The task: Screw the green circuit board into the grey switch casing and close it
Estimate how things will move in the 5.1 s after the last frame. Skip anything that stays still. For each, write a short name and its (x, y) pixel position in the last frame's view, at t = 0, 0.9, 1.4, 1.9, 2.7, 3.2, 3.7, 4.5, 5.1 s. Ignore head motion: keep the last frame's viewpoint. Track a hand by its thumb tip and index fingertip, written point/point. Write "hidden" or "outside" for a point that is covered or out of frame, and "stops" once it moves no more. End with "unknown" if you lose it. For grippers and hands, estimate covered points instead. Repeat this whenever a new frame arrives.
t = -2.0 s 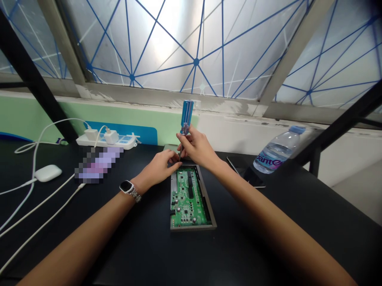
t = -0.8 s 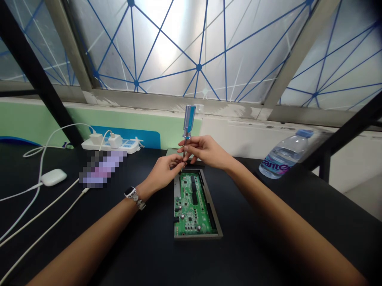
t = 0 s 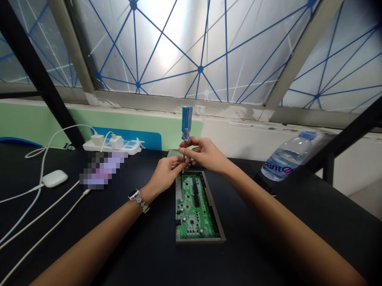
left hand: (190, 163)/(190, 164) (190, 164)/(188, 165) (189, 163)/(192, 166) (191, 164)/(187, 164) (188, 164)/(192, 164) (186, 164)/(190, 165) (187, 165)/(189, 165) (180, 169)/(182, 173) (181, 170)/(183, 172)
right hand: (180, 151)/(181, 149) (180, 150)/(188, 152) (183, 152)/(180, 148) (183, 152)/(188, 152) (182, 150)/(184, 152) (184, 141)/(184, 138) (186, 142)/(188, 140) (181, 142)/(193, 139) (180, 139)/(193, 139)

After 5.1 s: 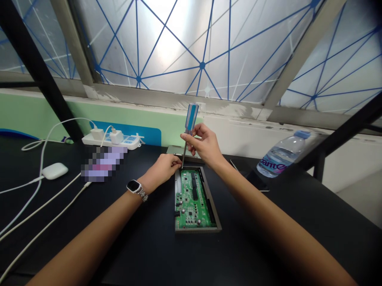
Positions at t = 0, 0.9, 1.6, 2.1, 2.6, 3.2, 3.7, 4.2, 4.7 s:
blue-handled screwdriver: (189, 132) (196, 123) (242, 168) (234, 172) (229, 176) (225, 178) (227, 169) (215, 133) (223, 140)
grey switch casing with green circuit board: (195, 199) (196, 200) (203, 210) (188, 208) (183, 208) stops
left hand: (180, 165)/(183, 167) (178, 168)/(180, 171) (205, 189)/(202, 184) (184, 179)/(182, 161) (162, 168)/(161, 168) (157, 176)/(159, 177) (180, 169)/(179, 171) (180, 157)/(180, 157) (177, 154)/(177, 158)
right hand: (181, 134)/(193, 135) (189, 130)/(199, 128) (243, 153)/(242, 164) (235, 158)/(236, 170) (231, 161)/(231, 173) (229, 163)/(227, 177) (232, 154)/(230, 165) (211, 125)/(219, 129) (218, 133)/(227, 136)

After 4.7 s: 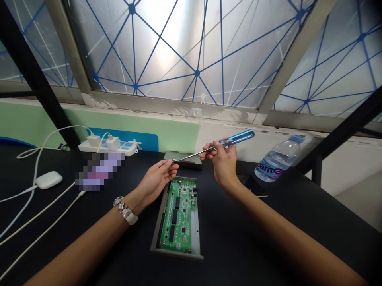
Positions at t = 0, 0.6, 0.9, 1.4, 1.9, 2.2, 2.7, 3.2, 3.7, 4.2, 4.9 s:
blue-handled screwdriver: (218, 146) (218, 145) (219, 145) (201, 129) (180, 137) stops
small black screw: (174, 161) (174, 161) (174, 161) (178, 168) hidden hidden hidden hidden hidden hidden hidden
left hand: (173, 160)/(173, 164) (175, 160)/(174, 164) (174, 161)/(173, 164) (178, 168)/(178, 171) (176, 173)/(175, 175) (176, 174)/(174, 176) (176, 174)/(174, 176) (179, 171)/(177, 168) (179, 167)/(177, 169) (178, 168)/(182, 170) (181, 168)/(176, 165)
right hand: (213, 139)/(222, 142) (214, 139)/(223, 141) (212, 141)/(220, 141) (190, 129)/(198, 129) (171, 142)/(180, 141) (171, 143)/(179, 142) (170, 143)/(180, 143) (169, 144)/(179, 144) (169, 146)/(179, 144) (172, 155)/(171, 149) (171, 153)/(177, 154)

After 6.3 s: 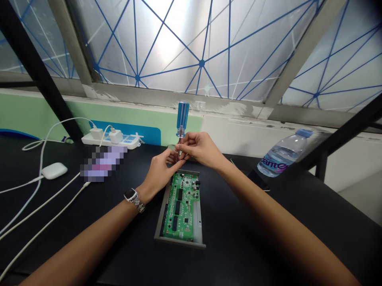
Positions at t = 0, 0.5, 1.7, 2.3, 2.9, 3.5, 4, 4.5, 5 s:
right hand: (175, 148)/(181, 148) (172, 146)/(184, 147) (175, 145)/(183, 147) (174, 144)/(183, 146) (180, 137)/(181, 137) (178, 139)/(185, 138) stops

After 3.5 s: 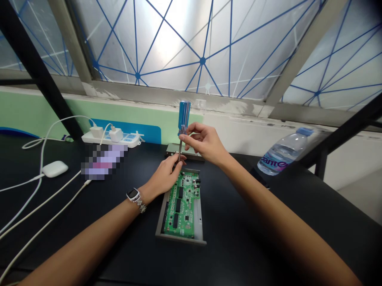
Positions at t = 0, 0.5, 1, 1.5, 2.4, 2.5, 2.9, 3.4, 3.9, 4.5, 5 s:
blue-handled screwdriver: (182, 130) (181, 130) (181, 130) (183, 130) (180, 137) (179, 137) (193, 127) (229, 150) (234, 156) (235, 155) (241, 153)
small black screw: hidden hidden hidden hidden (161, 180) (161, 180) (172, 162) (183, 167) (183, 169) (185, 171) hidden
left hand: (183, 161)/(188, 160) (183, 162)/(185, 161) (182, 163)/(184, 164) (181, 159)/(181, 160) (172, 165)/(169, 166) (171, 165)/(169, 166) (175, 164)/(172, 162) (179, 172)/(179, 166) (180, 171)/(180, 171) (183, 172)/(182, 173) (188, 175)/(183, 177)
right hand: (178, 138)/(186, 136) (176, 135)/(187, 137) (177, 135)/(186, 137) (177, 135)/(187, 136) (174, 138)/(181, 137) (173, 138)/(181, 137) (187, 126)/(195, 129) (231, 145)/(233, 149) (235, 152)/(236, 155) (237, 151)/(238, 153) (235, 152)/(241, 152)

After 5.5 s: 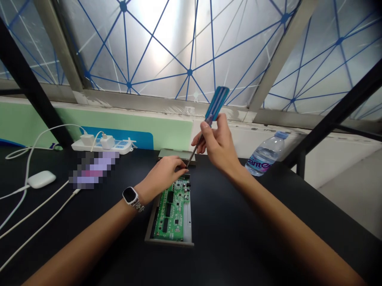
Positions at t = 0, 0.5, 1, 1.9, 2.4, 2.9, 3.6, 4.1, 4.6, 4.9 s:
blue-handled screwdriver: (208, 122) (191, 136) (191, 139) (187, 138) stops
left hand: (188, 170)/(187, 172) (187, 173)/(187, 174) (187, 174)/(187, 175) (188, 166)/(185, 166) (186, 165)/(189, 171) (191, 166)/(184, 166) (187, 166)/(189, 166) (189, 166)/(191, 162) (190, 166)/(182, 167) (188, 165)/(186, 166)
right hand: (201, 123)/(208, 128) (185, 138)/(190, 139) (185, 141)/(192, 142) (179, 144)/(185, 142) (181, 157)/(177, 154) (181, 156)/(185, 157) (179, 152)/(180, 152) (183, 154)/(181, 154) (180, 152)/(188, 155) (177, 152)/(185, 153)

